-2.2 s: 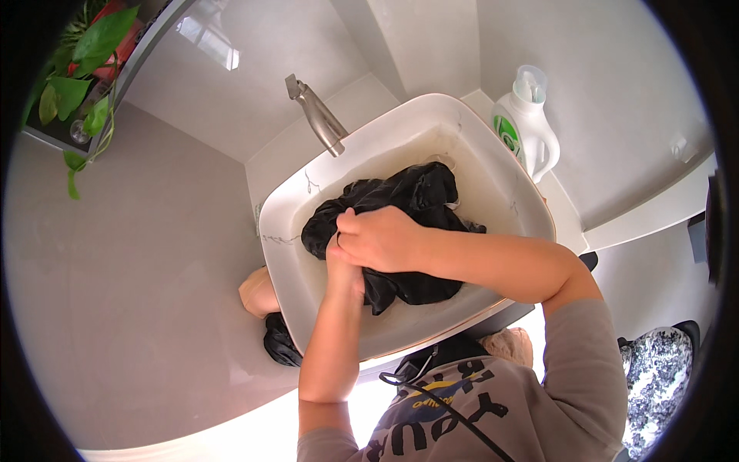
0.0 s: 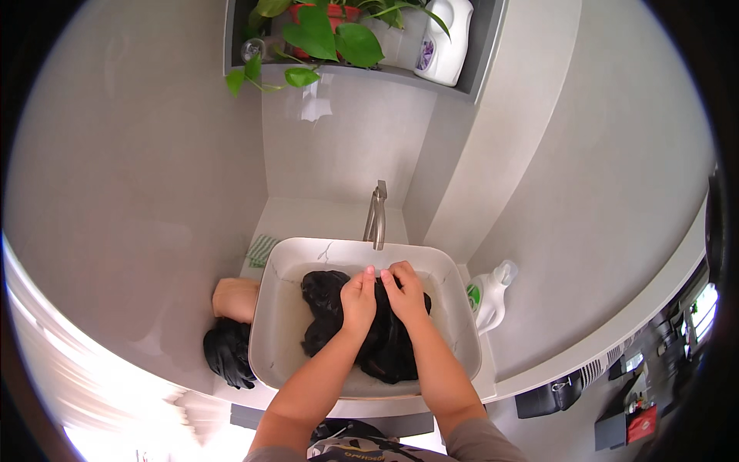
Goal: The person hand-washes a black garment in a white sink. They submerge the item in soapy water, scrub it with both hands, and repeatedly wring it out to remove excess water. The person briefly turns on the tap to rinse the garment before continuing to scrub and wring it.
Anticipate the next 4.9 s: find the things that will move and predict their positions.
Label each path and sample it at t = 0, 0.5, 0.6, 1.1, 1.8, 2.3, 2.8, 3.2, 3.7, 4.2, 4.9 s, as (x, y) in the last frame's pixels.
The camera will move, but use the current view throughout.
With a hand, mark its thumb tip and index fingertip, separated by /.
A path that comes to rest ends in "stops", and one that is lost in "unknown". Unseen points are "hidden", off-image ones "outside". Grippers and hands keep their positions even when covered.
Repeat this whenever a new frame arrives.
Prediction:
right hand: (383, 272)/(388, 278) (370, 280)/(376, 289) (375, 276)/(380, 284) (375, 277)/(380, 286) (368, 284)/(377, 294) (374, 282)/(382, 293) (375, 282)/(380, 293) (372, 286)/(378, 296) (379, 275)/(379, 281) (401, 267)/(397, 278) (365, 289)/(372, 294)

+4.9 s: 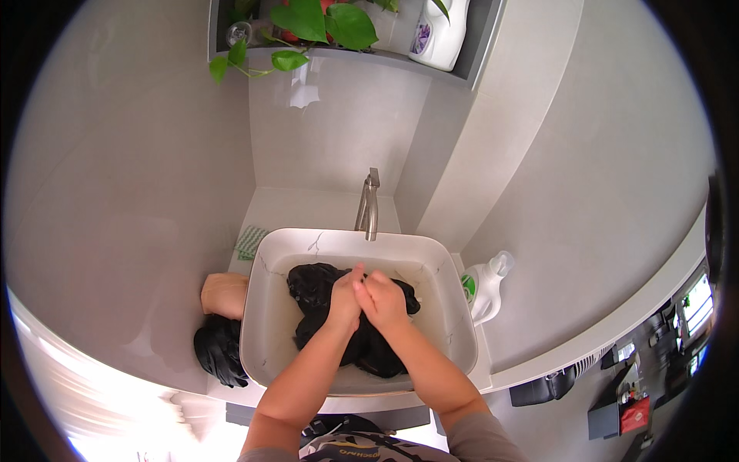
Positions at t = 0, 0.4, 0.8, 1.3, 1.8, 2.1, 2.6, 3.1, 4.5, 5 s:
left hand: (358, 264)/(368, 278) (331, 252)/(348, 267) (383, 273)/(382, 269) (358, 262)/(373, 276) (352, 260)/(360, 277) (380, 269)/(369, 250) (361, 263)/(369, 269) (361, 268)/(376, 276) (357, 264)/(363, 269) (361, 272)/(374, 276)
right hand: (359, 282)/(366, 287) (383, 281)/(374, 275) (404, 257)/(399, 265) (365, 269)/(371, 278) (370, 267)/(375, 278) (407, 254)/(386, 265) (394, 261)/(395, 265) (359, 287)/(366, 291) (389, 265)/(392, 265) (361, 284)/(368, 284)

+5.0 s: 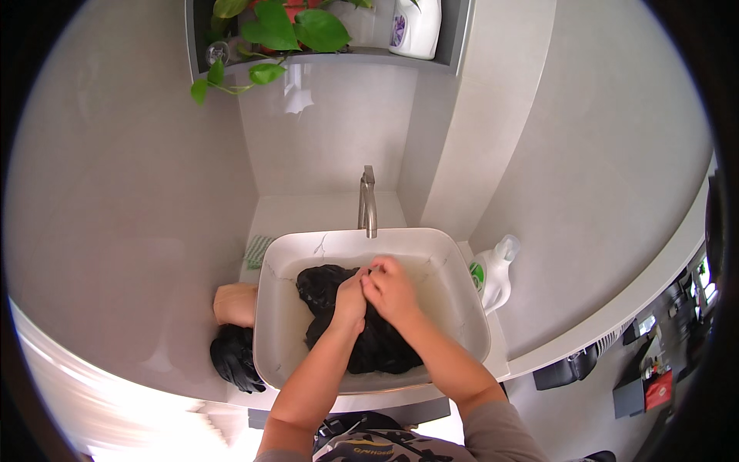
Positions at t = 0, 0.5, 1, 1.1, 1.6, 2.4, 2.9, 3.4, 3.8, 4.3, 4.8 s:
left hand: (363, 270)/(377, 271) (326, 257)/(340, 259) (368, 266)/(366, 255) (382, 272)/(381, 265) (373, 269)/(375, 266) (358, 269)/(373, 280) (350, 269)/(364, 285) (355, 263)/(364, 274) (371, 277)/(364, 276) (350, 266)/(365, 280) (350, 269)/(364, 276)
right hand: (363, 281)/(370, 281) (388, 260)/(403, 246) (391, 355)/(412, 330) (393, 350)/(404, 334) (417, 258)/(412, 248) (358, 276)/(365, 279) (353, 287)/(360, 292) (376, 256)/(380, 270) (393, 253)/(384, 270) (358, 284)/(365, 290) (372, 262)/(373, 262)

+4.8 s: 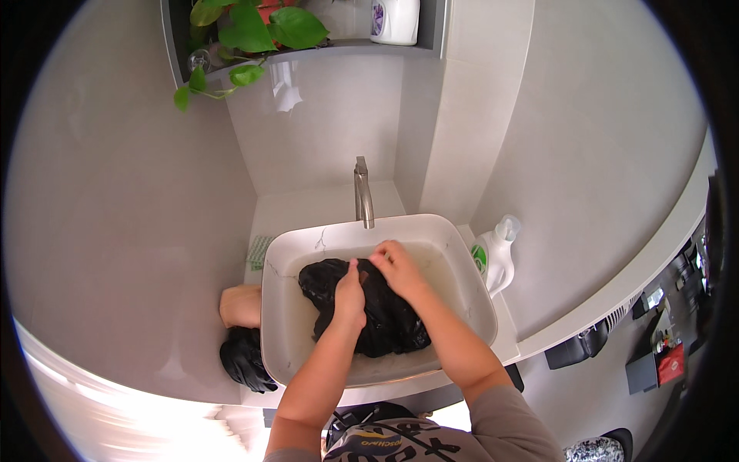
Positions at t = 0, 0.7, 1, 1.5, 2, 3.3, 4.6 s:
wet black garment: (371, 307) (366, 289) (366, 295) (360, 307) (357, 308) (357, 309) (361, 303)
left hand: (353, 261)/(368, 267) (329, 251)/(322, 247) (380, 266)/(372, 258) (358, 259)/(375, 267) (338, 261)/(358, 279) (350, 259)/(364, 273) (363, 260)/(361, 259)
right hand: (374, 253)/(376, 253) (417, 229)/(411, 241) (405, 235)/(403, 248) (361, 266)/(372, 273) (353, 280)/(364, 285) (358, 281)/(368, 285) (390, 246)/(383, 254)

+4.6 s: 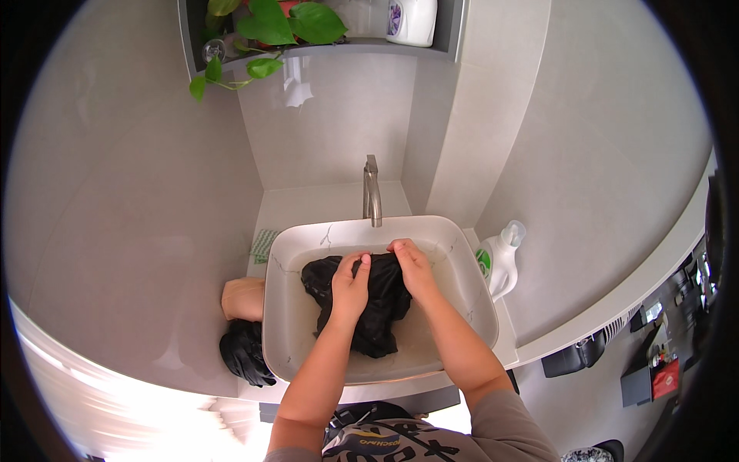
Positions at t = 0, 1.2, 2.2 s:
wet black garment: (365, 301) (377, 308) (387, 302)
left hand: (369, 258)/(366, 257) (387, 347)/(384, 298) (383, 314)/(386, 275)
right hand: (397, 246)/(389, 254) (429, 302)/(432, 269) (416, 335)/(419, 310)

